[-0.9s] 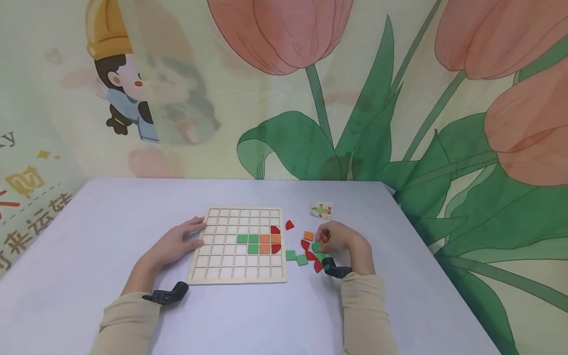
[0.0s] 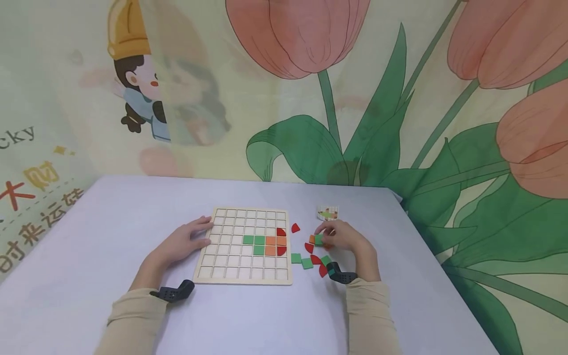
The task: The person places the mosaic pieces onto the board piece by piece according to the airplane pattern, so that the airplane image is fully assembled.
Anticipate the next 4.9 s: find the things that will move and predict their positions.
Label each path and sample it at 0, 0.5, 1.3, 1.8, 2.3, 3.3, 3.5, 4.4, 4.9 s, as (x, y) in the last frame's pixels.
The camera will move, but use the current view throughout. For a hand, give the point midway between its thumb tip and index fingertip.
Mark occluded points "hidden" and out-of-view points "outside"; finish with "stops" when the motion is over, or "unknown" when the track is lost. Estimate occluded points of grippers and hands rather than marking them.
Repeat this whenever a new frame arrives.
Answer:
green square tile: (319, 240) (316, 223) (265, 231) (237, 236) stops
right hand: (317, 237) (311, 225) (260, 232) (233, 237) (234, 239) (234, 240) (235, 240) (235, 239) (234, 235)

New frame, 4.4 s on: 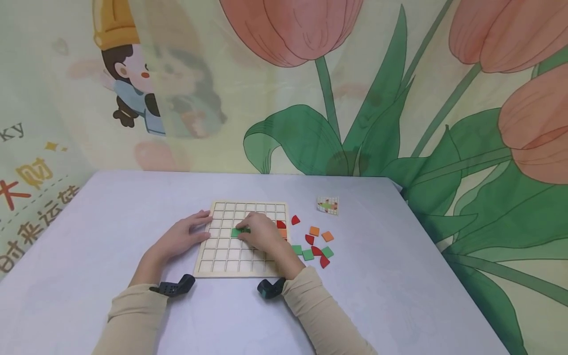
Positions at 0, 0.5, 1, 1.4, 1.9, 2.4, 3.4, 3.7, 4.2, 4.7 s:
green square tile: (328, 252) (328, 252) (328, 252) (328, 252) (328, 252) (328, 252) (325, 248) (325, 245) (318, 238) (296, 227)
right hand: (234, 233) (233, 229) (267, 210) (291, 213) (311, 220) (326, 245) (326, 250) (325, 247) (319, 241) (296, 230)

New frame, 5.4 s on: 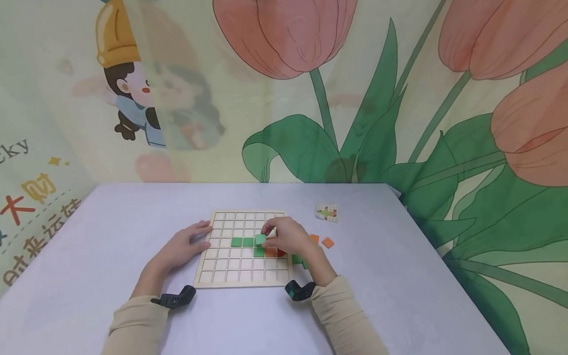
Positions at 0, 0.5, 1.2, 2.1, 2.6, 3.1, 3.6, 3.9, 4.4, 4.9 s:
green square tile: (260, 239) (252, 243) (248, 250) stops
right hand: (260, 242) (251, 246) (247, 250) (246, 253) (248, 254) (248, 254) (248, 254) (248, 255) (245, 247) (237, 242)

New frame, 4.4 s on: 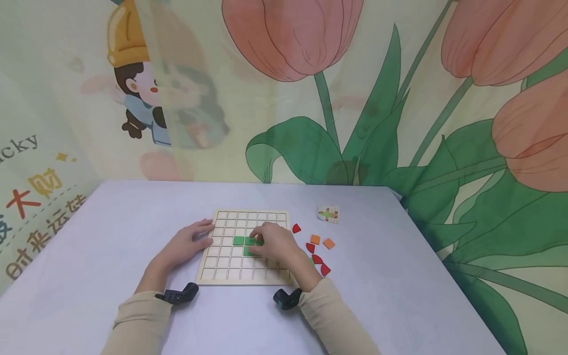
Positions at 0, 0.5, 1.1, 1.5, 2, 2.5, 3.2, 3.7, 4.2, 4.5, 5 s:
green square tile: (311, 261) (311, 261) (311, 261) (311, 261) (311, 261) (311, 261) (308, 261) (308, 260) (302, 247) (282, 241) (245, 242)
right hand: (247, 246) (239, 241) (239, 241) (242, 236) (280, 244) (308, 265) (308, 264) (309, 265) (301, 251) (280, 245) (242, 247)

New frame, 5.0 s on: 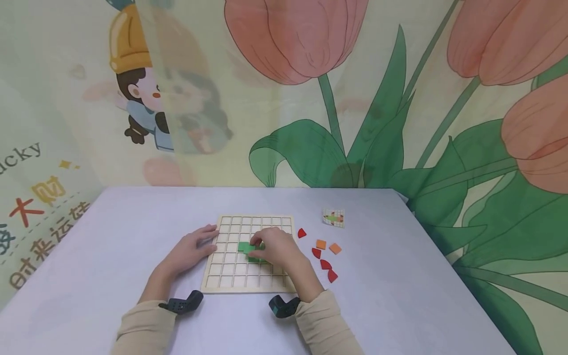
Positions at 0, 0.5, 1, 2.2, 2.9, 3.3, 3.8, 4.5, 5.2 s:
green square tile: (249, 248) (244, 250) (242, 255) stops
right hand: (247, 253) (242, 253) (241, 258) (239, 260) (240, 258) (242, 254) (277, 244) (302, 265) (304, 259)

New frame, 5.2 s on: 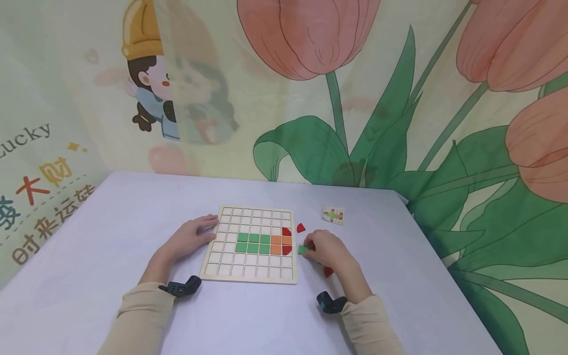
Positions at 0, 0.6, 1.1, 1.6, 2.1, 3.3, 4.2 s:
green square tile: (303, 249) (294, 238) (261, 235) (232, 242) stops
right hand: (302, 253) (294, 243) (260, 237) (231, 243) stops

